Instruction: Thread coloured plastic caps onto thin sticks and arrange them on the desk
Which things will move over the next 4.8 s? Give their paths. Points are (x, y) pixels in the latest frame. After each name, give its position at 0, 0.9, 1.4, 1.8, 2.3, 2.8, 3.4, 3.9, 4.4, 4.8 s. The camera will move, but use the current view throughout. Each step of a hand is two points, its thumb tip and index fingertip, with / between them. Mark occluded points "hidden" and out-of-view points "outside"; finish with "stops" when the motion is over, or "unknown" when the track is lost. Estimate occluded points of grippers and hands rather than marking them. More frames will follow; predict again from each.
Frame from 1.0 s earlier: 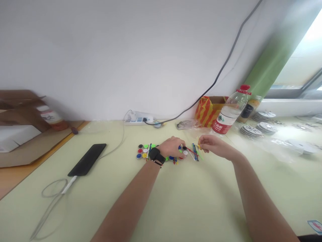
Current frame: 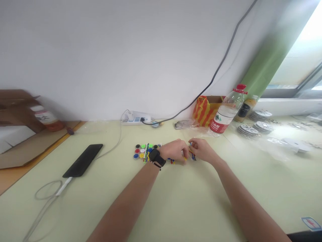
left hand: (186, 164)/(187, 161) (185, 154)/(184, 147) (146, 144)/(150, 140) (150, 155)/(151, 143) (152, 158)/(154, 146) (148, 154)/(149, 142) (144, 150)/(145, 142) (144, 151)/(145, 142) unknown
right hand: (191, 148)/(188, 145) (187, 150)/(184, 149) (184, 146)/(183, 145) (174, 155)/(174, 143) (170, 156)/(169, 143) (171, 155)/(167, 144) (184, 149)/(182, 148) (183, 147)/(181, 148) (177, 154)/(173, 148) (190, 144)/(187, 146)

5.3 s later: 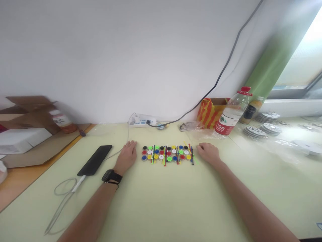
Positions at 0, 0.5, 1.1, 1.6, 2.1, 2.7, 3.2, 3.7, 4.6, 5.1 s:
yellow plastic cap: (188, 157) (188, 157) (188, 157) (188, 157) (188, 157) (188, 157) (188, 157) (188, 157) (177, 173) (172, 164)
thin yellow stick: (191, 152) (191, 152) (191, 152) (191, 152) (191, 152) (191, 150) (192, 149) (193, 142) (179, 167) (178, 160)
left hand: (135, 149)/(137, 143) (136, 148)/(137, 143) (125, 135)/(134, 135) (120, 137)/(131, 136) (133, 138)/(126, 148) (155, 156)/(163, 154) (156, 156)/(164, 153) (152, 155)/(158, 160) (180, 183)/(181, 170) (175, 172)/(175, 162)
right hand: (199, 147)/(201, 153) (201, 148)/(201, 153) (207, 136)/(201, 138) (215, 135)/(203, 137) (194, 147)/(195, 149) (189, 153)/(193, 154) (192, 149)/(194, 152) (196, 145)/(196, 147) (179, 175)/(181, 175) (179, 163)/(181, 166)

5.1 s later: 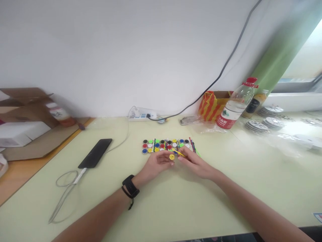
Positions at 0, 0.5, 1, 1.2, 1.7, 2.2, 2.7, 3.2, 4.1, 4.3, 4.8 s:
thin yellow stick: (179, 153) (170, 157) (176, 158) (172, 159) (173, 161) (172, 163) (172, 164) (172, 164) (175, 162) stops
left hand: (176, 165)/(175, 156) (175, 164)/(177, 155) (176, 163)/(177, 156) (175, 162)/(177, 155) (175, 164)/(176, 159) (176, 165)/(176, 161) (177, 166)/(177, 162) (177, 166)/(179, 162) (177, 165)/(177, 161) (176, 165)/(177, 161) (176, 167)/(175, 164)
right hand: (180, 156)/(182, 159) (181, 159)/(179, 161) (179, 159)/(178, 163) (179, 159)/(178, 163) (179, 162)/(178, 165) (180, 164)/(179, 165) (180, 164)/(180, 165) (179, 164)/(179, 165) (180, 163)/(181, 160) (180, 163)/(181, 162) (180, 166)/(182, 168)

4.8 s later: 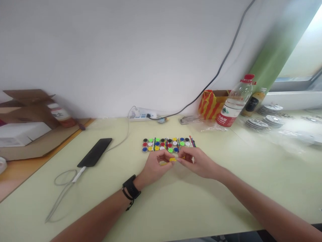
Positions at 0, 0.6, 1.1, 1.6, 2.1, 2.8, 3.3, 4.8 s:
left hand: (175, 163)/(175, 160) (176, 159)/(177, 154) (172, 154)/(173, 150) (174, 156)/(174, 152) (176, 159)/(176, 154) (175, 158)/(175, 154) (176, 159)/(176, 155) (176, 158)/(174, 156)
right hand: (180, 162)/(182, 164) (183, 154)/(181, 152) (183, 159)/(181, 139) (184, 154)/(189, 160) (180, 163)/(177, 152) (184, 155)/(186, 159) (180, 162)/(180, 162) (182, 161)/(179, 145)

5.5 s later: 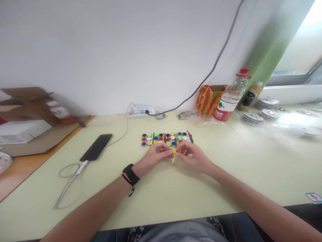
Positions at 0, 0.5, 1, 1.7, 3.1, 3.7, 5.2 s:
right hand: (176, 154)/(178, 154) (182, 148)/(183, 159) (183, 144)/(183, 150) (181, 146)/(180, 149) (181, 146)/(181, 157) (178, 153)/(184, 158) (208, 135)/(202, 138)

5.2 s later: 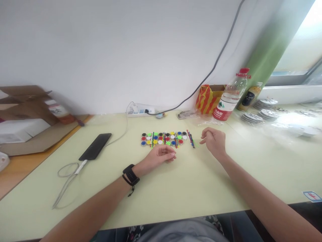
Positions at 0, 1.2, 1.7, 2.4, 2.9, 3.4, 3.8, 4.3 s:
red plastic cap: (181, 142) (181, 142) (181, 142) (181, 142) (180, 151) (171, 156) stops
thin red stick: (189, 135) (191, 131) (190, 136) (188, 138) (187, 146) (181, 145) (171, 159) (173, 154)
left hand: (176, 155)/(176, 155) (176, 155)/(176, 156) (176, 155)/(176, 156) (176, 156)/(177, 156) (178, 161)/(177, 150) (178, 159)/(174, 158) (179, 166)/(178, 157) (178, 168)/(180, 154)
right hand: (208, 134)/(202, 137) (195, 137)/(195, 140) (198, 134)/(196, 135) (197, 136)/(194, 135) (196, 142)/(191, 137) (190, 144)/(188, 143) (181, 152)/(180, 153) (181, 153)/(179, 152)

